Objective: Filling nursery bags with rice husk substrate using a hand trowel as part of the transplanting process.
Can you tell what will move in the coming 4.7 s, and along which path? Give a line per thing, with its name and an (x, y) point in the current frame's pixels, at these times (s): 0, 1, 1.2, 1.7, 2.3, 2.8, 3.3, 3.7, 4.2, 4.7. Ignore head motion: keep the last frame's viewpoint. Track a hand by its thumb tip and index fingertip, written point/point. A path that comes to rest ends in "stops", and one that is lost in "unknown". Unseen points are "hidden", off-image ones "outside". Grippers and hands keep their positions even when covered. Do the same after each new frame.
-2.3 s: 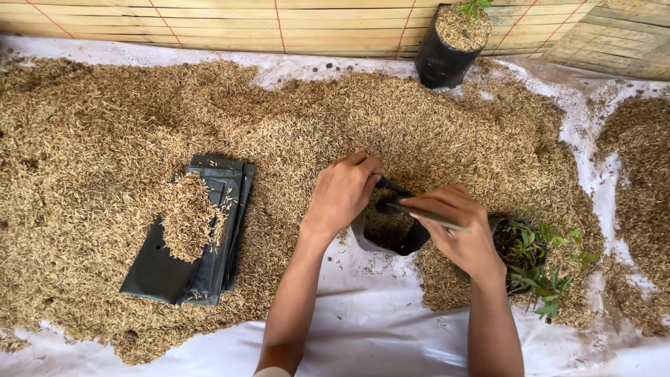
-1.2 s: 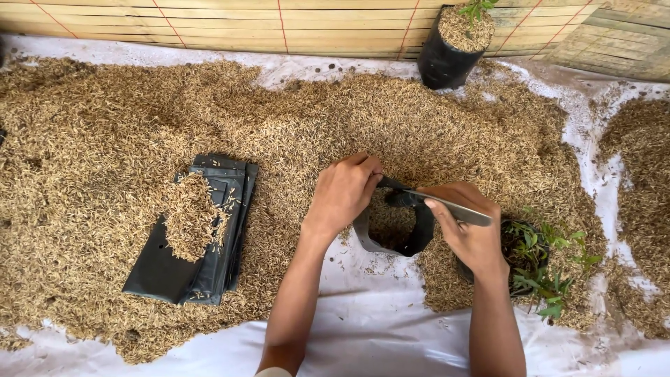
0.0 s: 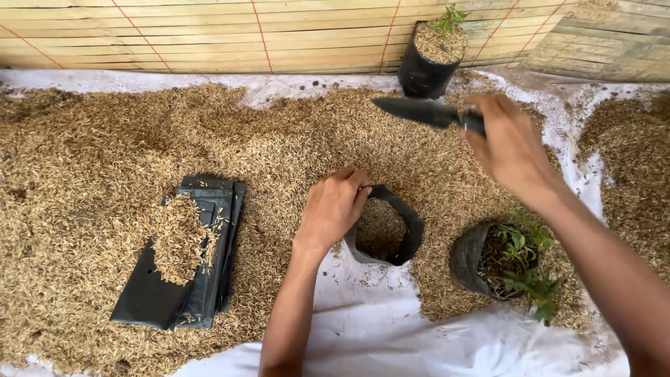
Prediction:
black hand trowel: (434, 113) (427, 96) (466, 95) (419, 101) (462, 126) (434, 201) (396, 209) (417, 92) (404, 88) (380, 108)
left hand: (361, 189)/(361, 188) (361, 188)/(361, 187) (355, 187)/(355, 185) (357, 192)/(358, 189) (342, 229)/(364, 223) (341, 238)/(353, 238) (345, 235)/(357, 228) (346, 215)/(357, 207) stops
right hand: (474, 129)/(467, 102) (459, 96)/(446, 78) (490, 93)/(488, 89) (436, 109)/(434, 106) (491, 130)/(486, 127) (463, 195)/(449, 187) (421, 198)/(421, 184) (457, 99)/(453, 88) (427, 105)/(433, 94) (397, 116)/(395, 113)

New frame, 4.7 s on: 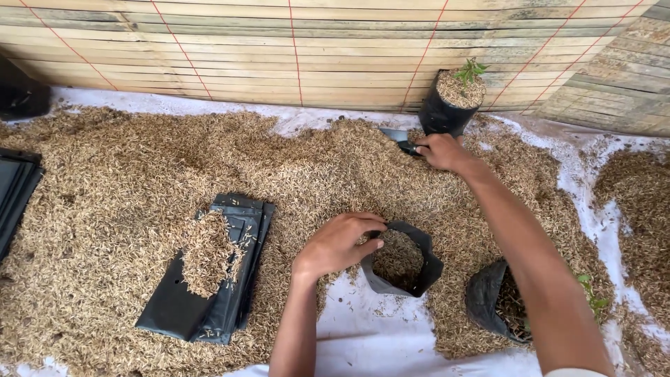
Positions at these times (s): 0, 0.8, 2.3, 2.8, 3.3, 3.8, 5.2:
black hand trowel: (403, 140) (456, 130) (458, 151) (453, 205) (437, 235) (456, 236) (442, 256)
left hand: (372, 245)/(383, 231) (372, 244)/(384, 228) (365, 266)/(377, 262) (363, 264)/(375, 265) (364, 265)/(375, 264) (383, 249)/(392, 242) (389, 222)/(396, 222)
right hand: (419, 148)/(416, 146) (484, 140)/(484, 131) (476, 154)/(480, 157) (483, 203)/(475, 200) (469, 236)/(474, 226) (513, 273)/(499, 244) (431, 252)/(427, 243)

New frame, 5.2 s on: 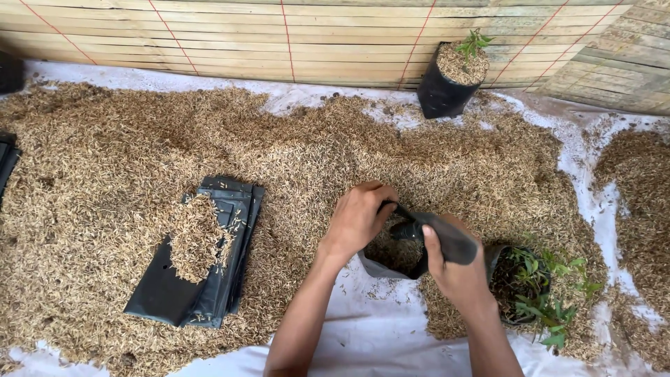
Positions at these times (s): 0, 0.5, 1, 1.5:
black hand trowel: (438, 236) (442, 232) (427, 244) (431, 255)
right hand: (427, 231)/(423, 223) (433, 218)/(427, 225) (408, 235)/(408, 233) (410, 248)/(410, 248)

